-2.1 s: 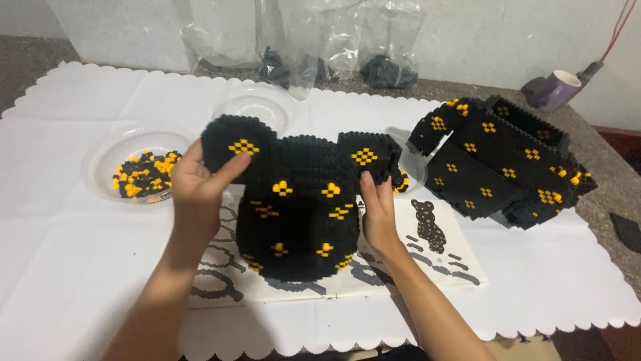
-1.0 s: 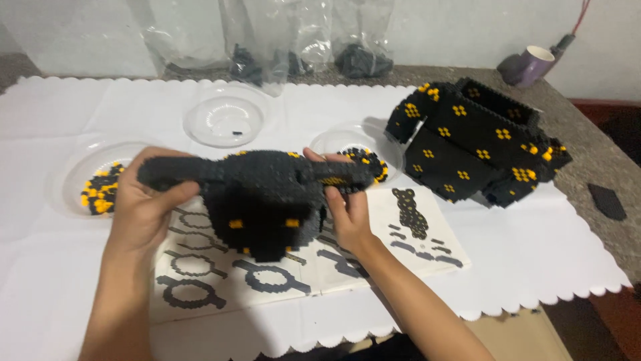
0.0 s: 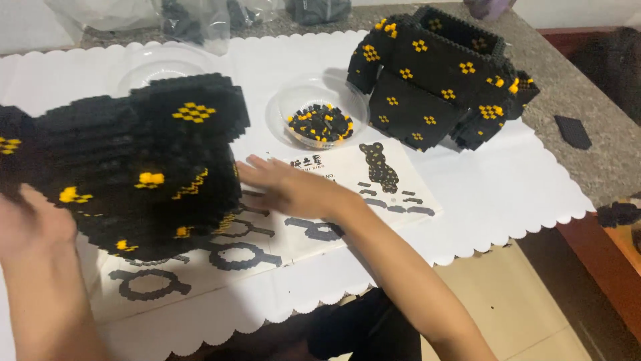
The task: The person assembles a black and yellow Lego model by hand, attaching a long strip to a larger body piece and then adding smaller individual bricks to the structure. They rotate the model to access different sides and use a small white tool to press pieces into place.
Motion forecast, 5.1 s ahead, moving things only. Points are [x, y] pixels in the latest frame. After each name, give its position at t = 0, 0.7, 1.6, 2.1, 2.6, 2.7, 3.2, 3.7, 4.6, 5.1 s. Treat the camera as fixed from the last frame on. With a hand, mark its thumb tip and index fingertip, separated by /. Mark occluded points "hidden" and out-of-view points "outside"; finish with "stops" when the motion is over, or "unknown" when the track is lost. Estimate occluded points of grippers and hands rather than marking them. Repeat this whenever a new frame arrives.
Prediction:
black and yellow brick bear head: [135, 170] [122, 174] [157, 172] [197, 188] stops
printed instruction sheet: [265, 229] [207, 236] [175, 250] stops
left hand: [0, 164]/[15, 135] outside [17, 139]/outside [85, 148]/[67, 123] [67, 145]/[76, 126] [69, 146]/[72, 121] [69, 145]/[66, 123] [71, 144]/[60, 126] [70, 145]/[71, 121] [74, 145]/[59, 125]
right hand: [252, 204]/[228, 169] [194, 231]/[173, 209] [290, 119]/[278, 104] [316, 122]/[310, 117] [319, 130]/[311, 123] [322, 135]/[311, 130] [325, 135]/[317, 139] [328, 137]/[313, 126] [330, 135]/[314, 109] [332, 140]/[304, 130]

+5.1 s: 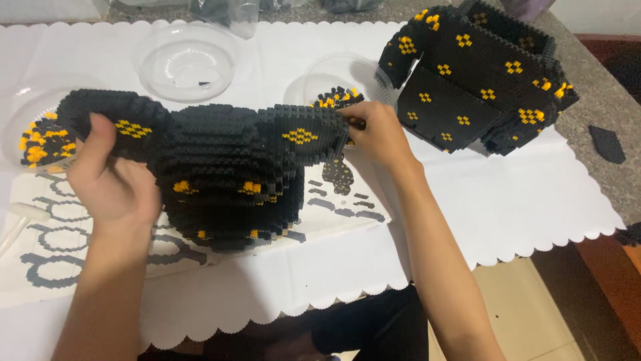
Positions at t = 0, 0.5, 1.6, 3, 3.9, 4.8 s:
black and yellow brick bear head: [224, 172] [224, 172] [224, 172] [240, 170] [238, 159] [234, 158]
left hand: [104, 117]/[90, 94] [100, 115]/[94, 91] [39, 118]/[57, 83] [293, 124]/[262, 130] [302, 141]/[286, 124] [282, 142]/[275, 126]
right hand: [360, 132]/[331, 120] [358, 129]/[341, 122] [347, 98]/[346, 99] [354, 88]/[351, 90] [346, 111]/[351, 81] [341, 131]/[323, 100]

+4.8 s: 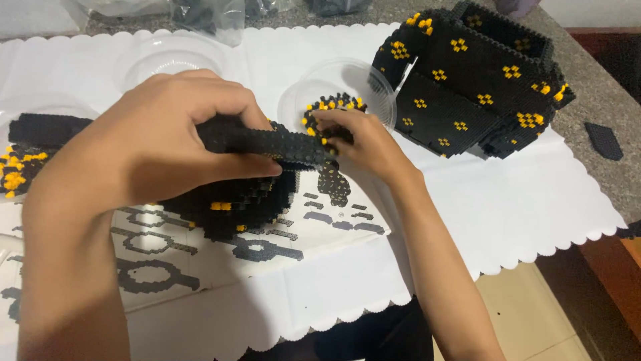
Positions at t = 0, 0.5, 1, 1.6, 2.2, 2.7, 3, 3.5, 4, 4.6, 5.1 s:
clear plastic bowl of black and yellow bricks: [337, 105] [337, 110] [335, 108] [336, 106] [334, 104] [332, 105] [331, 104] [332, 106] [323, 106] stops
right hand: [334, 145]/[314, 114] [329, 149]/[319, 117] [331, 151]/[318, 119] [351, 136]/[346, 98] [327, 138]/[321, 108] [326, 135]/[319, 123] [326, 139]/[314, 127] [337, 113]/[327, 110] [341, 106]/[334, 103] [340, 103]/[338, 104] [343, 102]/[339, 101]

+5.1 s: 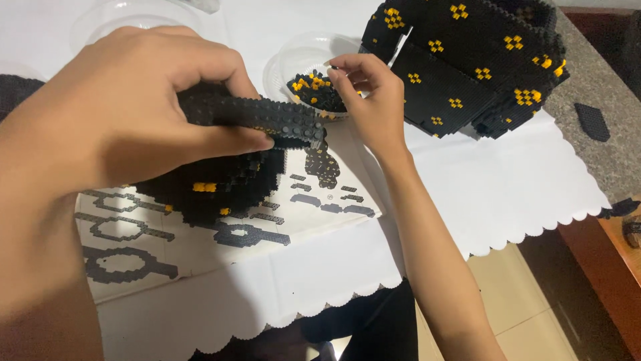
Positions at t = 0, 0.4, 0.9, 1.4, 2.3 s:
black and yellow brick bear head: [202, 170] [206, 173] [196, 182] [194, 184] [207, 183]
small black brick: hidden [334, 67] [342, 101] [306, 118] [295, 121]
left hand: [258, 140]/[246, 126] [267, 141]/[247, 128] [267, 140]/[252, 131] [270, 138]/[256, 130] [273, 146]/[255, 129]
right hand: [334, 72]/[330, 70] [338, 68]/[333, 58] [352, 93]/[347, 88] [317, 106]/[306, 101] [307, 116]/[299, 109]

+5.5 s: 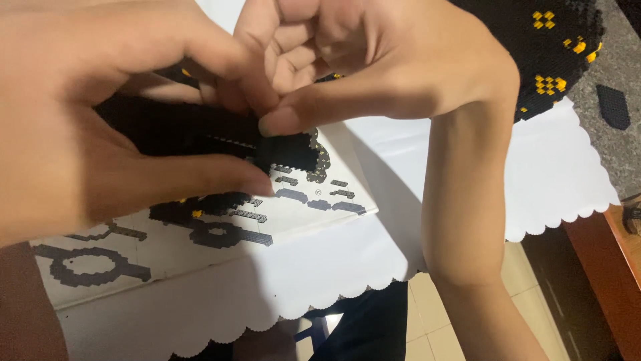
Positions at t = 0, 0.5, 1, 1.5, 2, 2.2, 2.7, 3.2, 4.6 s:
black and yellow brick bear head: [190, 140] [190, 144] [190, 148] [146, 189] [112, 188] [102, 185] [118, 188] [131, 177] [124, 183]
right hand: [272, 129]/[255, 90] [298, 155]/[243, 67] [307, 183]/[309, 133] [319, 180]/[269, 129] [326, 167]/[277, 112] [317, 166]/[276, 130] [308, 74]/[275, 59] [335, 64]/[321, 55] [311, 1]/outside

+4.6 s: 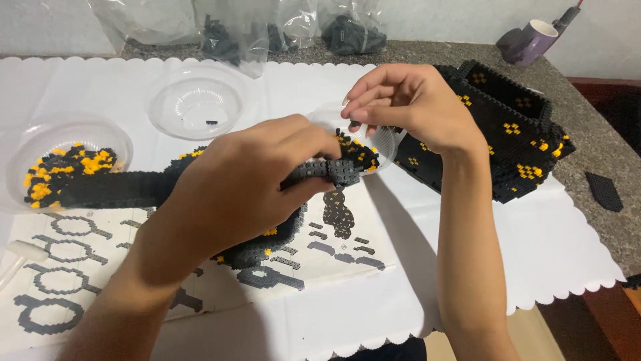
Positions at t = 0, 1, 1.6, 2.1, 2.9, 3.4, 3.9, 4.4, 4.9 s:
black and yellow brick bear head: [245, 213] [260, 225] [268, 232] [267, 231] [263, 230] [252, 230] [247, 227] stops
small black brick: [355, 122] [360, 136] [355, 148] [349, 156] [349, 151] [343, 147] [336, 169] stops
left hand: [325, 188]/[329, 162] [327, 181]/[318, 167] [326, 185]/[319, 170] [323, 182]/[315, 170] [322, 173]/[317, 174] [324, 190]/[328, 151] [330, 183]/[317, 159] [331, 183]/[313, 166] [331, 180]/[311, 165]
right hand: [356, 117]/[350, 103] [363, 142]/[359, 113] [358, 157]/[353, 132] [353, 167]/[345, 139] [354, 162]/[350, 133] [351, 159]/[342, 127] [347, 189]/[363, 162] [347, 184]/[366, 159] [347, 183]/[367, 159]

